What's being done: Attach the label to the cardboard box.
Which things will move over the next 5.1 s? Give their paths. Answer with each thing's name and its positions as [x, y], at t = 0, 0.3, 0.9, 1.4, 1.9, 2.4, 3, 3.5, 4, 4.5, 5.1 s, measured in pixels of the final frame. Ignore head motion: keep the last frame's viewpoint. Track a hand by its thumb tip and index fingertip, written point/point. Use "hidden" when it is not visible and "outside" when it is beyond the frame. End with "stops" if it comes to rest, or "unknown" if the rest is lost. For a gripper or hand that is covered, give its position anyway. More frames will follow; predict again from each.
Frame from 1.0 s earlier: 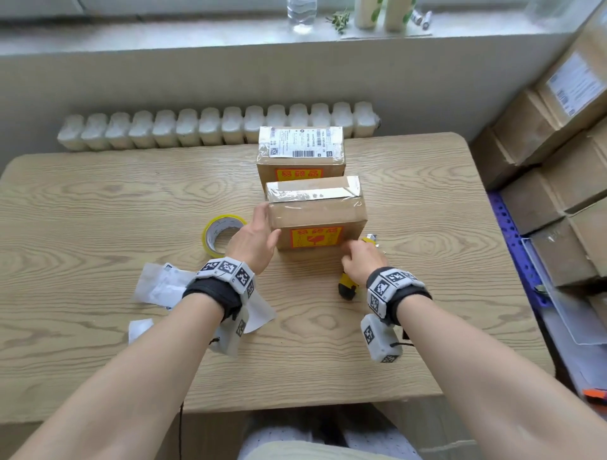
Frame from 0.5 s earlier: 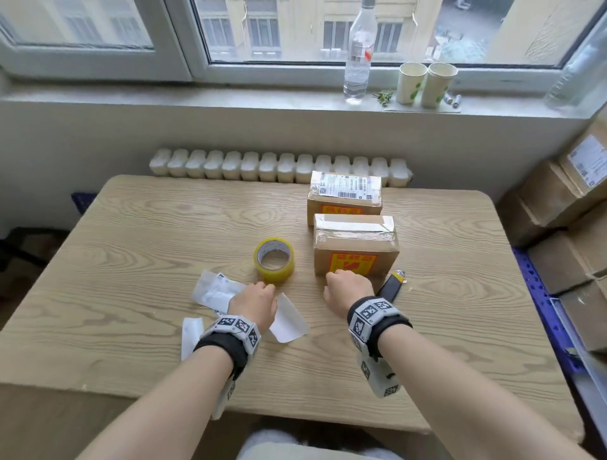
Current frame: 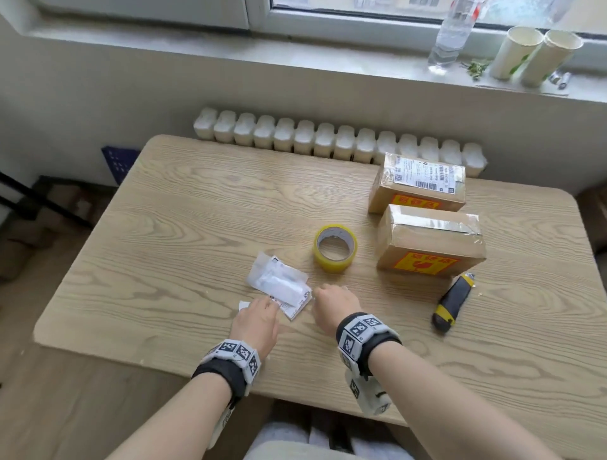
printed shipping label: [285, 287] [285, 287] [282, 278] [313, 257] [343, 260] [361, 261] [365, 263] [355, 265] [364, 271] [400, 306] [388, 286]
white label backing sheet: hidden hidden hidden hidden hidden hidden hidden hidden [347, 267] [325, 297] [352, 319]
left hand: [276, 340]/[275, 319] [270, 346]/[285, 318] [274, 314]/[284, 290] [275, 264]/[273, 245] [312, 248]/[312, 245] [352, 243]/[350, 245] [363, 248]/[360, 249] [355, 250]/[355, 252] [321, 267]/[323, 268] [289, 287]/[294, 287] [394, 298]/[377, 273]
right hand: [316, 300]/[316, 296] [308, 292]/[311, 281] [310, 284]/[310, 284] [342, 260]/[339, 261] [377, 251]/[380, 247] [353, 245]/[355, 243] [359, 253]/[360, 249] [353, 254]/[354, 252] [386, 265]/[382, 268] [424, 292]/[418, 291] [409, 272]/[401, 276]

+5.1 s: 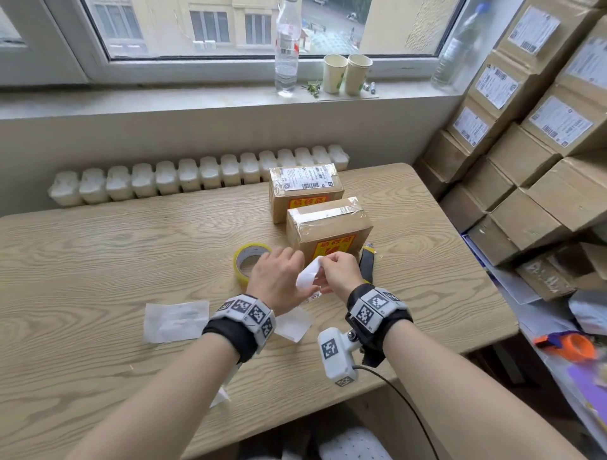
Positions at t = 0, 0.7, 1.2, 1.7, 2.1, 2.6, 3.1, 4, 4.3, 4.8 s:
printed shipping label: [309, 275] [325, 226] [331, 215] [330, 217] [330, 218] [330, 219] [323, 221] [324, 220] [329, 215] [331, 218]
left hand: [319, 283]/[298, 269] [299, 221]/[304, 221] [308, 219]/[305, 220] [310, 225]/[302, 222] [311, 222]/[302, 224] [307, 224]/[300, 225] [314, 222]/[315, 200] [305, 229]/[298, 211] [323, 247]/[313, 240] [316, 255]/[306, 242]
right hand: [323, 258]/[318, 264] [348, 223]/[358, 221] [353, 207]/[358, 206] [351, 205]/[356, 202] [350, 204]/[355, 204] [351, 204]/[356, 204] [330, 218]/[319, 201] [345, 220]/[342, 201] [332, 243]/[318, 225] [369, 240]/[361, 222]

